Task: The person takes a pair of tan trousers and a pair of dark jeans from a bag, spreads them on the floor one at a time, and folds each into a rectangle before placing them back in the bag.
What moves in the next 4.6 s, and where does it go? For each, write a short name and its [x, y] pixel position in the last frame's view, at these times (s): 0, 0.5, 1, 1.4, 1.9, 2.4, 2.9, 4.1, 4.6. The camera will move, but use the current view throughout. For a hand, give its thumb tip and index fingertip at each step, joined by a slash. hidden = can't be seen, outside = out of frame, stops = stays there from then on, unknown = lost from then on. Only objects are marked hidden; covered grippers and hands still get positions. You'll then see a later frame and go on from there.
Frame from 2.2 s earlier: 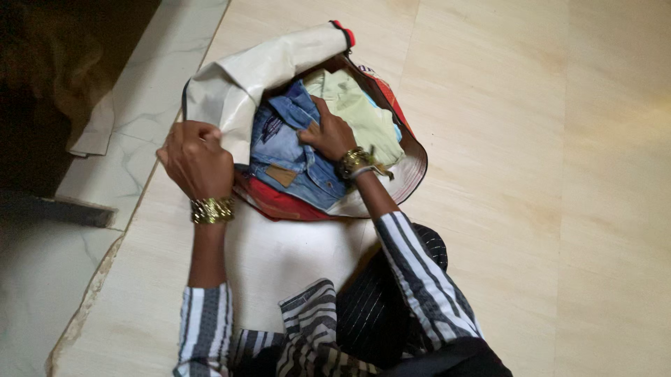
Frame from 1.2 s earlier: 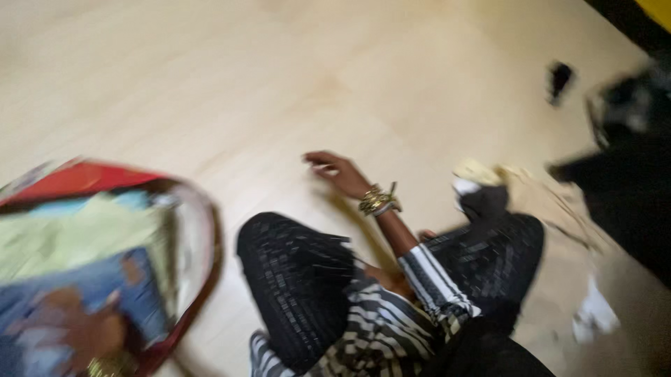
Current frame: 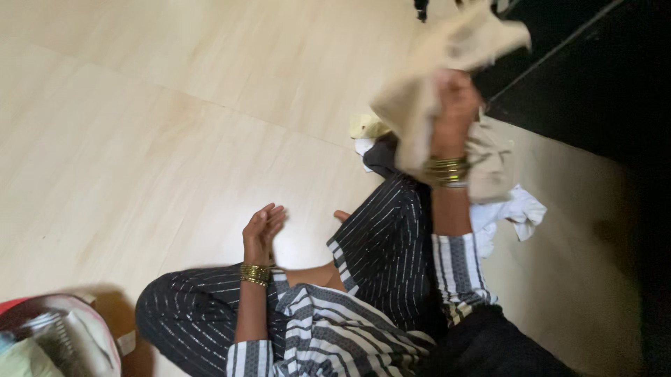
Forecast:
tan trousers: [446, 94] [264, 165] [258, 179] [266, 190] [253, 203] [250, 201] [244, 211] [244, 221] [240, 221]
left hand: [263, 211]/[273, 204] [233, 219]/[227, 211] [218, 223]/[181, 228] [234, 220]/[214, 197] [211, 203]/[184, 196] [217, 203]/[204, 206] [242, 166]/[231, 167] [235, 188]/[220, 183] [235, 185]/[223, 181]
right hand: [439, 81]/[442, 77] [269, 249]/[259, 236] [328, 129]/[358, 116] [344, 147]/[347, 151] [271, 149]/[268, 144] [253, 135]/[252, 133] [262, 145]/[262, 146] [257, 189]/[257, 185] [257, 186]/[257, 180]

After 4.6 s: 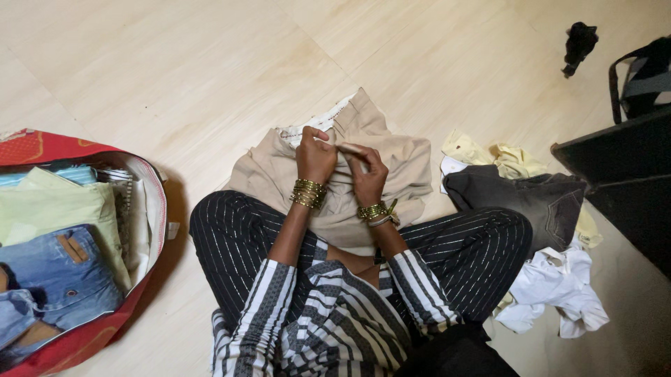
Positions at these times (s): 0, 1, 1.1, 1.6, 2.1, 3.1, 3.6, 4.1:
tan trousers: [342, 176] [344, 165] [344, 165] [345, 162] [345, 164] [348, 164] [345, 166] [338, 182]
left hand: [329, 144]/[321, 136] [326, 161]/[316, 165] [325, 158]/[316, 166] [319, 153]/[317, 162] [326, 153]/[317, 158] [321, 151]/[318, 158] [322, 157]/[318, 165] [292, 178]/[279, 174]
right hand: [350, 154]/[352, 148] [329, 158]/[327, 144] [330, 155]/[326, 146] [329, 156]/[325, 147] [335, 155]/[333, 150] [335, 161]/[334, 156] [332, 168]/[333, 167] [361, 139]/[365, 130]

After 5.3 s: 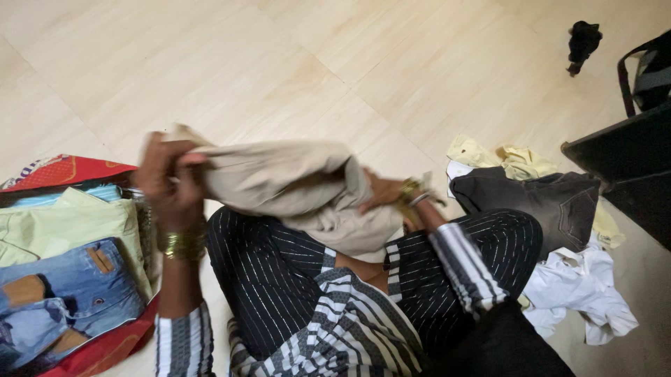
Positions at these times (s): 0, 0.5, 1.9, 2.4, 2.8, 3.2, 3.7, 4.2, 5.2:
tan trousers: [299, 188] [317, 135] [343, 161] [336, 171] [339, 136] [327, 57] [332, 116] [322, 133] [323, 134]
dark grey jeans: [533, 201] [533, 201] [533, 201] [533, 201] [533, 201] [533, 201] [533, 201] [533, 201] [523, 182]
pale yellow garment: [512, 160] [512, 160] [512, 160] [512, 160] [512, 160] [512, 160] [512, 160] [512, 160] [527, 151]
left hand: [187, 144]/[195, 149] [209, 108]/[215, 88] [222, 158]/[210, 150] [286, 139]/[241, 108] [265, 72]/[274, 61] [197, 81]/[197, 73] [223, 146]/[209, 135] [229, 144]/[208, 127] [298, 181]/[263, 144]
right hand: [359, 215]/[354, 167] [409, 125]/[415, 105] [407, 201]/[400, 204] [398, 193]/[370, 162] [434, 112]/[437, 92] [462, 126]/[461, 107] [436, 140]/[446, 121] [479, 115]/[498, 101] [490, 150]/[517, 142]

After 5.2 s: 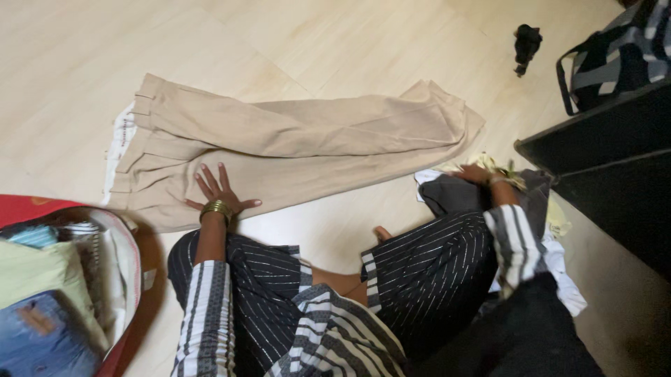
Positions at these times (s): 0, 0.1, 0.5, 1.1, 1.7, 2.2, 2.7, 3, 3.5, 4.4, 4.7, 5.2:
tan trousers: [288, 149] [288, 149] [288, 149] [295, 146] [285, 150] [287, 151] [265, 131] [265, 131] [268, 126] [266, 131] stops
dark grey jeans: [488, 197] [486, 207] [519, 221] stops
pale yellow garment: [493, 170] [483, 180] [450, 182] [496, 174] stops
left hand: [261, 204]/[219, 164] [262, 206]/[219, 164] [265, 209]/[220, 167] [266, 216]/[220, 171] [206, 142]/[198, 142] [157, 111]/[133, 111] [248, 146]/[209, 129] [290, 174]/[259, 154] [272, 167]/[238, 156] [275, 173]/[250, 154] [289, 174]/[264, 152] [289, 171]/[266, 147]
right hand: [453, 163]/[477, 154] [459, 173]/[479, 164] [457, 167]/[468, 157] [453, 46]/[460, 39] [370, 150]/[384, 130] [374, 151]/[394, 132] [374, 147]/[392, 128] [381, 150]/[397, 130] [458, 119]/[466, 102] [375, 128]/[388, 106] [316, 187]/[312, 156] [445, 103]/[455, 102]

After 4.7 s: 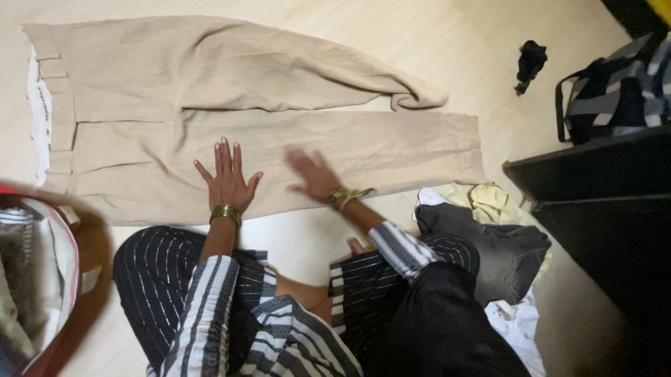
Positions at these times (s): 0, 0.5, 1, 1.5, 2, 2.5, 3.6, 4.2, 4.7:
tan trousers: [236, 126] [236, 126] [248, 117] [246, 120] [240, 135] [227, 133] [257, 174] [221, 145] [221, 145]
left hand: [260, 171]/[235, 143] [261, 167]/[237, 138] [263, 171]/[239, 141] [258, 172]/[234, 145] [168, 88]/[169, 73] [157, 55]/[131, 10] [152, 229]/[136, 209] [210, 151]/[168, 124] [132, 139]/[127, 115]
right hand: [290, 187]/[290, 153] [440, 114]/[450, 115] [426, 92]/[421, 87] [459, 93]/[457, 88] [438, 176]/[438, 169] [443, 180]/[439, 169] [487, 188]/[482, 172] [263, 165]/[265, 136] [308, 130]/[324, 105]

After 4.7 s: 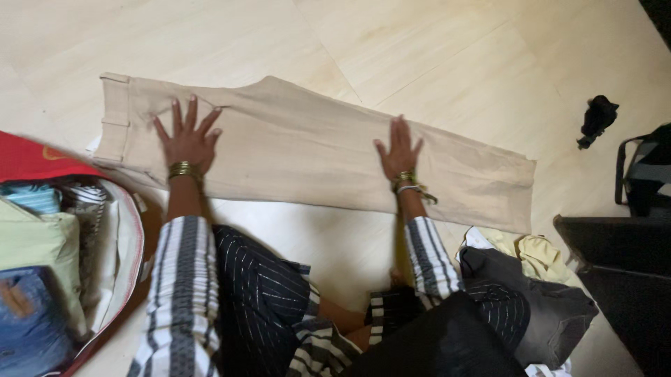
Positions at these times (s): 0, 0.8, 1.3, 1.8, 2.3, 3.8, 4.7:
left hand: [219, 132]/[217, 109] [281, 122]/[271, 94] [264, 126]/[255, 101] [252, 137]/[254, 112] outside outside [254, 140]/[232, 113]
right hand: [376, 142]/[394, 119] [397, 128]/[413, 108] [360, 143]/[376, 118] [491, 163]/[517, 156] [311, 154]/[325, 125] [438, 162]/[470, 158] [330, 153]/[341, 123]

